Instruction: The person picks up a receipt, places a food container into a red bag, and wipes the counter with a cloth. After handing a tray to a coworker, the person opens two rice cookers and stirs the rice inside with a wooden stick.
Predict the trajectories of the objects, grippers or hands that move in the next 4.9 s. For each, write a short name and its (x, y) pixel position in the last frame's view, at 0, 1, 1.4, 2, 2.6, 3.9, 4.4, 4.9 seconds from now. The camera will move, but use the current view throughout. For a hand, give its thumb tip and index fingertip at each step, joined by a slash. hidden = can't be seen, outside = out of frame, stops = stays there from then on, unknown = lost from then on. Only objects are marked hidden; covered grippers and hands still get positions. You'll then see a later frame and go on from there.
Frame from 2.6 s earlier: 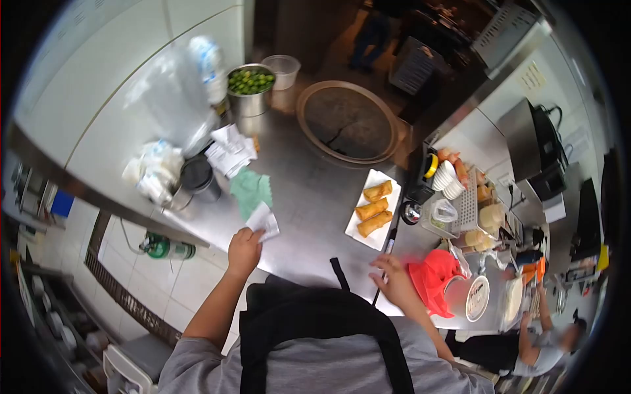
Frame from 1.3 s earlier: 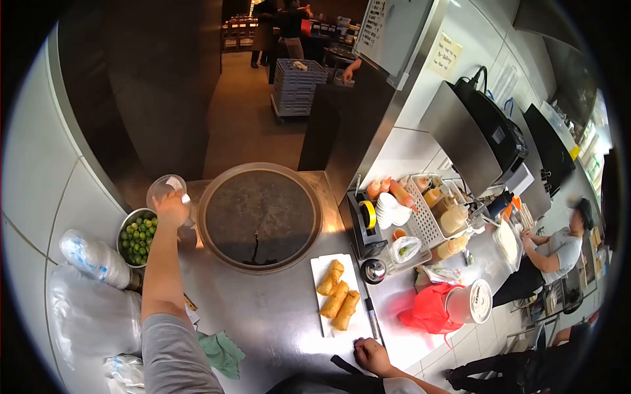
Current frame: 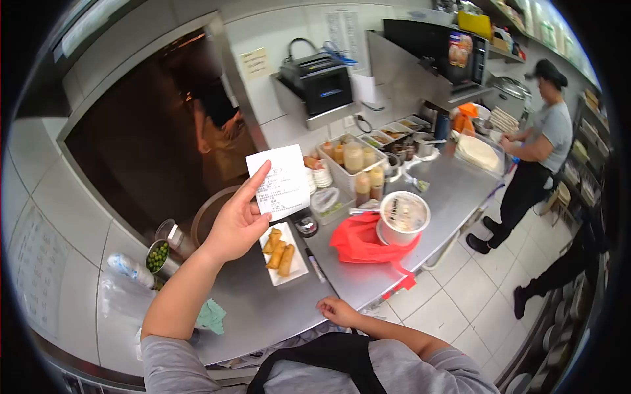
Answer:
white paper receipt: (279, 181) (499, 387) outside hidden hidden hidden hidden hidden
left hand: (268, 216)/(268, 161) (497, 389)/(510, 384) outside unknown
right hand: (322, 310)/(320, 306) (492, 388)/(487, 383) outside unknown

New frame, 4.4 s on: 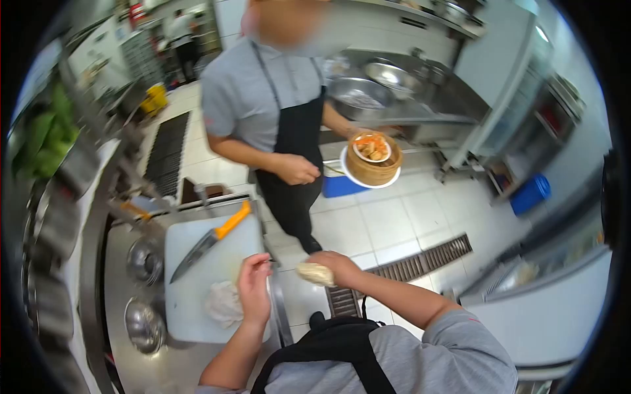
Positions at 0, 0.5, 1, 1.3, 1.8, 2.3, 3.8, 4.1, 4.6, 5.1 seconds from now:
plastic packet of pale food: (315, 274) outside outside outside hidden hidden hidden hidden hidden hidden
bamboo steamer with a bowl of food: (374, 158) (471, 243) (506, 300) (523, 349) hidden hidden hidden hidden hidden hidden
round white plate: (371, 170) (466, 254) (504, 310) (519, 358) hidden hidden hidden hidden hidden hidden
left hand: (265, 264)/(267, 255) (438, 233)/(443, 232) (497, 294)/(498, 289) (519, 337)/(519, 336) unknown
right hand: (317, 273)/(308, 261) outside outside outside outside unknown

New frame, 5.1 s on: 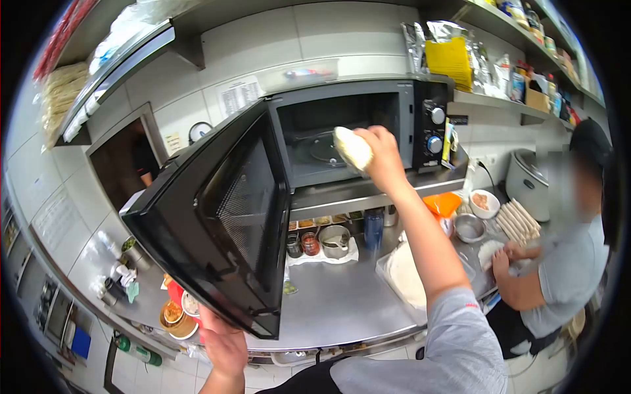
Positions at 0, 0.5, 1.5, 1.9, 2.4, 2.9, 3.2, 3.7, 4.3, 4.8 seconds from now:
bamboo steamer with a bowl of food: (177, 318) (177, 318) (177, 318) (177, 318) (177, 318) (177, 315) (172, 324) (212, 352) (264, 320) (271, 314)
round white plate: (182, 327) (182, 327) (182, 327) (182, 327) (182, 327) (182, 324) (178, 329) (220, 350) (263, 321) (270, 321)
black microwave door with sticker: (225, 222) (352, 177) (339, 134) stops
small clear bag of green citrus: (289, 286) (289, 286) (289, 286) (289, 286) (289, 286) (289, 286) (289, 286) (289, 286) (289, 286) (194, 293)
left hand: (197, 332)/(210, 277) (396, 259)/(405, 247) outside/(237, 388) (173, 393)/(167, 386) (162, 346)/(165, 345) (161, 315)/(166, 313) (159, 326)/(163, 321) (196, 354)/(197, 344) (250, 330)/(244, 321) (249, 332)/(249, 329)
right hand: (364, 152)/(358, 130) (435, 132)/(432, 131) (435, 141)/(443, 137) (279, 260)/(281, 254) (259, 305)/(259, 303) (194, 327)/(200, 328) (183, 330)/(192, 331) (227, 364)/(239, 363) (281, 287)/(279, 275) (194, 300)/(185, 286)

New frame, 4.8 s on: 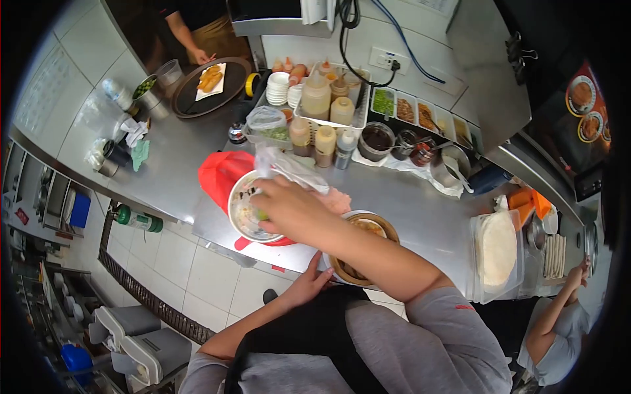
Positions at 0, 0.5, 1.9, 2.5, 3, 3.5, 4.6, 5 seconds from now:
bamboo steamer with a bowl of food: (367, 246) (384, 217) (394, 193) stops
round white plate: (355, 249) (372, 218) (387, 197) stops
metal spoon: hidden (411, 145) (426, 180) (433, 142) (441, 149) (432, 170) (433, 140) (433, 140)
squeeze bottle of dark sauce: (345, 149) (345, 149) (345, 149) (345, 149) (345, 149) (345, 149) (345, 149) (367, 153)
left hand: (330, 267)/(319, 250) (366, 230)/(345, 223) (356, 224)/(354, 210) (361, 231)/(360, 210) (362, 230)/(362, 213) (360, 230)/(363, 213) (336, 243)/(337, 225) (339, 247)/(341, 228)
right hand: (265, 223)/(252, 195) (415, 129)/(418, 130) (446, 191)/(440, 189) (435, 134)/(437, 120) (455, 146)/(454, 145) (448, 176)/(447, 172) (360, 152)/(378, 144) (362, 158)/(379, 146)

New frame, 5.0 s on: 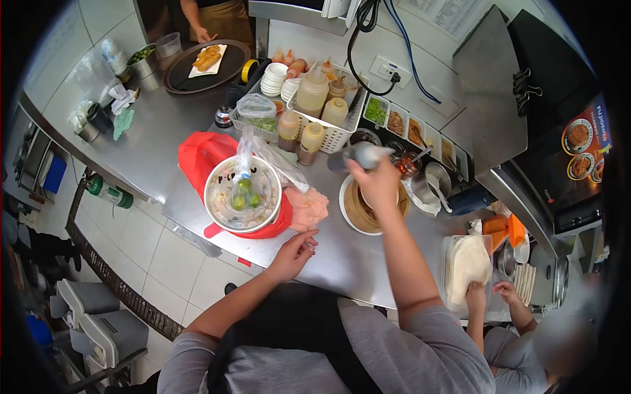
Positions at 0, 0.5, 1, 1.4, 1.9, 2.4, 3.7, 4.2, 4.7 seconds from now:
squeeze bottle of dark sauce: (355, 158) (417, 208) (425, 208) (364, 172) (339, 148) stops
squeeze bottle with yellow cap: (311, 143) (311, 143) (311, 143) (311, 143) (313, 141) (376, 190) hidden (313, 143) (313, 143)
squeeze bottle of brown sauce with peach cap: (288, 131) (288, 131) (288, 131) (288, 131) (288, 131) (288, 131) (294, 127) (416, 211) (409, 213)
right hand: (350, 160)/(368, 152) (408, 216)/(423, 199) (410, 214)/(428, 202) (363, 164)/(375, 152) (296, 143)/(316, 138) (371, 179)/(374, 174) (283, 132)/(304, 115) (404, 214)/(418, 201) (400, 219)/(410, 198)

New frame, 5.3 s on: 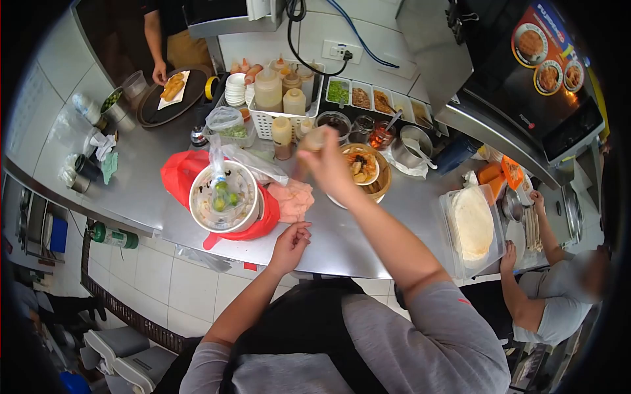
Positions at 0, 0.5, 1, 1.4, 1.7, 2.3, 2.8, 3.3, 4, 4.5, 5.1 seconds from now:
bamboo steamer with a bowl of food: (363, 173) (358, 175) (383, 178) (400, 207) (367, 228) (350, 228) (350, 228) (350, 228) (359, 224) (372, 222) (295, 264)
round white plate: (356, 180) (356, 180) (344, 183) (328, 224) (276, 263) (253, 274) (266, 280) (277, 276) (217, 283) (289, 241) (272, 273)
squeeze bottle of brown sauce with peach cap: (310, 152) (294, 155) stops
pink cloth: (292, 200) (292, 200) (292, 200) (292, 200) (292, 200) (291, 211) (300, 253) (314, 285) (305, 210) (305, 210) hidden
left hand: (306, 235)/(310, 223) (310, 210)/(313, 200) (324, 186)/(317, 179) (303, 228)/(299, 213) (246, 260)/(249, 250) (222, 265)/(230, 257) (238, 263)/(250, 256) (244, 262)/(255, 253) (191, 279)/(200, 267) (262, 233)/(270, 219) (229, 246)/(247, 235)
right hand: (301, 150)/(320, 127) (387, 172)/(399, 156) (414, 185)/(415, 170) (436, 212)/(435, 191) (396, 234)/(398, 215) (279, 222)/(283, 218) (282, 265)/(277, 244) (307, 285)/(298, 283) (378, 215)/(384, 196) (404, 218)/(401, 205) (321, 263)/(321, 233)

